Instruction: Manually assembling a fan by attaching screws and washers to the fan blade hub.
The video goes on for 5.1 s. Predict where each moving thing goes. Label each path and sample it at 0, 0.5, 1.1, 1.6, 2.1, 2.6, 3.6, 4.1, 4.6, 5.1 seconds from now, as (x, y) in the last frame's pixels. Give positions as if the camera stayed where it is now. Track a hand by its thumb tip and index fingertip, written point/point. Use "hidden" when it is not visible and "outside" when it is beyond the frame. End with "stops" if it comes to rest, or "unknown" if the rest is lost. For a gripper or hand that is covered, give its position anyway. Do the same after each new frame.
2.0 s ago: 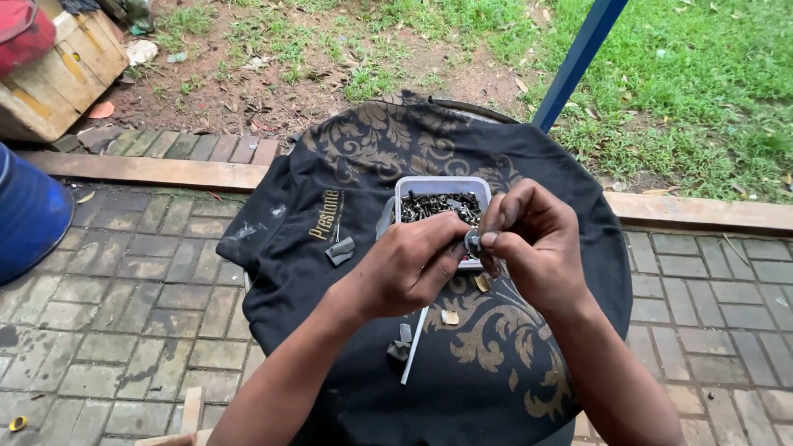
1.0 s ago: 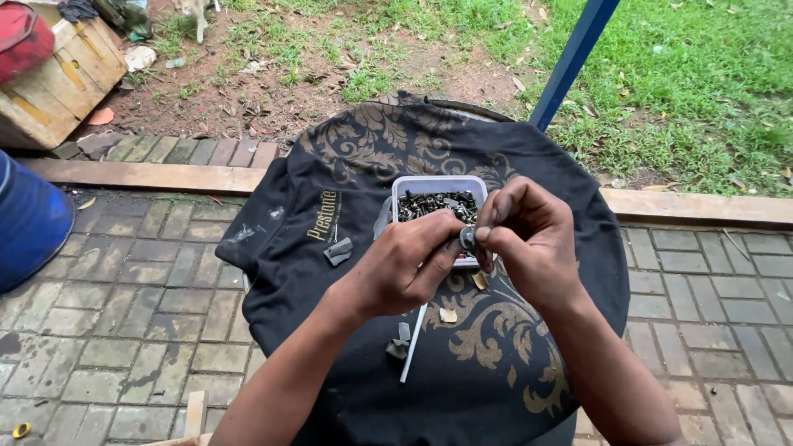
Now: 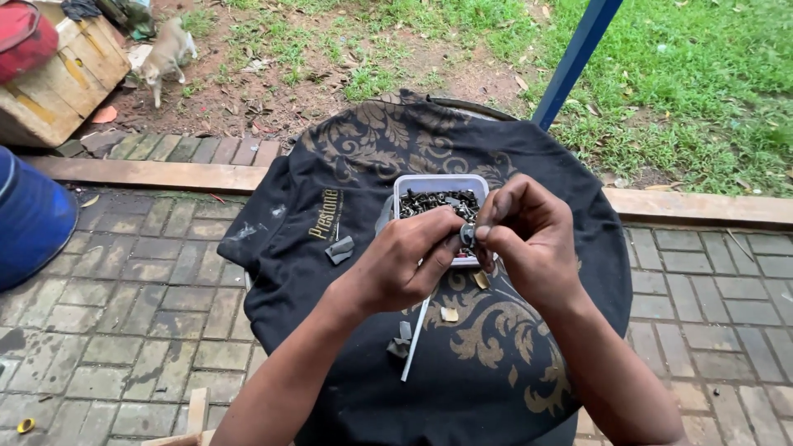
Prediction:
left hand: (459, 233)/(466, 243) (458, 234)/(467, 245) (459, 234)/(468, 244) (458, 233)/(464, 245) (458, 233)/(467, 242) (461, 234)/(467, 245) (461, 237)/(465, 248) (459, 237)/(466, 248) (458, 241)/(463, 252) (460, 250)/(464, 253)

